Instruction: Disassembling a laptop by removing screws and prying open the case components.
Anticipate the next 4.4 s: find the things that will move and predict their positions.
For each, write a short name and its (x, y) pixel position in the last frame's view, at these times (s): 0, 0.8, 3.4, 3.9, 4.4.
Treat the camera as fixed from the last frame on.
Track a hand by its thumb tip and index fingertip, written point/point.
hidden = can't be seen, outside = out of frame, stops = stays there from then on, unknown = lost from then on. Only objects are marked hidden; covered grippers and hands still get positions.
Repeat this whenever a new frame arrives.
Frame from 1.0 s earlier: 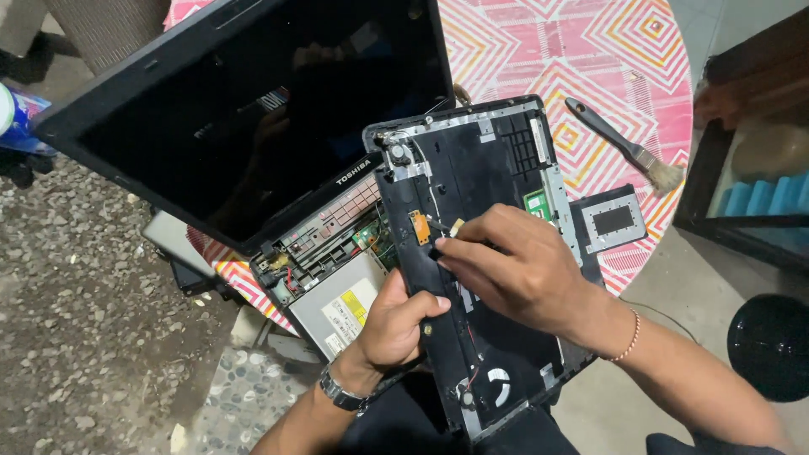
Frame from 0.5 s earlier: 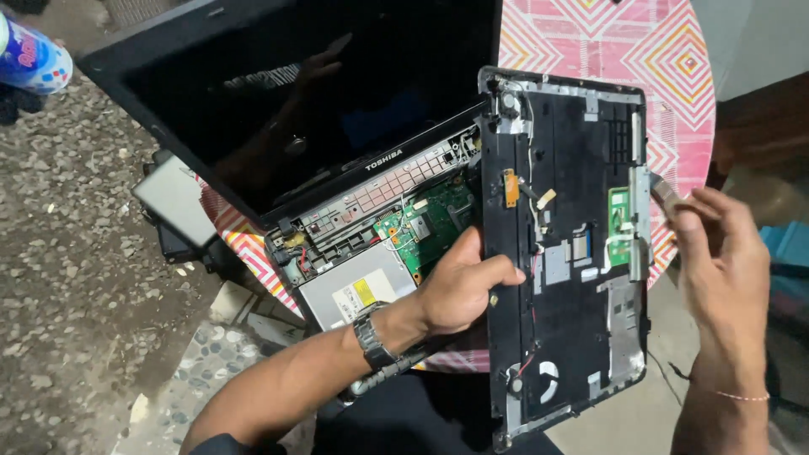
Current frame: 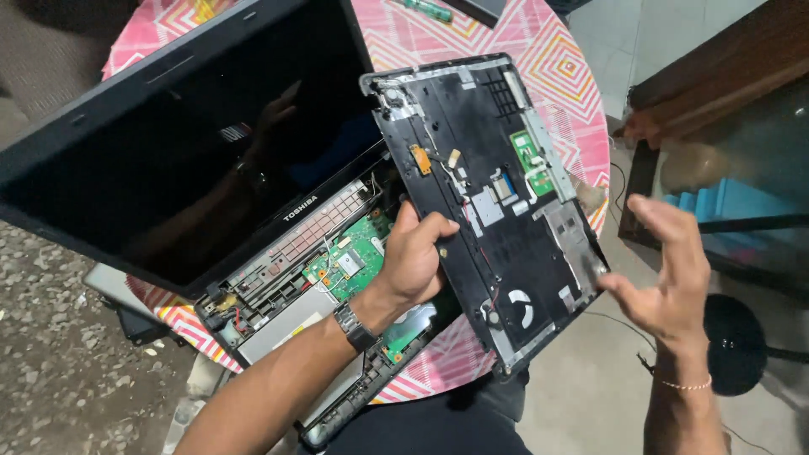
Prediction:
black laptop top case with keyboard: (487, 202) (560, 110) (507, 143) stops
open Toshiba laptop with exposed motherboard: (297, 240) (297, 240) (3, 196) (79, 246) (156, 296)
left hand: (453, 222)/(445, 207) outside outside unknown
right hand: (598, 284)/(634, 208) (660, 128)/(649, 116) (309, 176)/(313, 164) (388, 135)/(396, 146) (479, 183)/(478, 182)

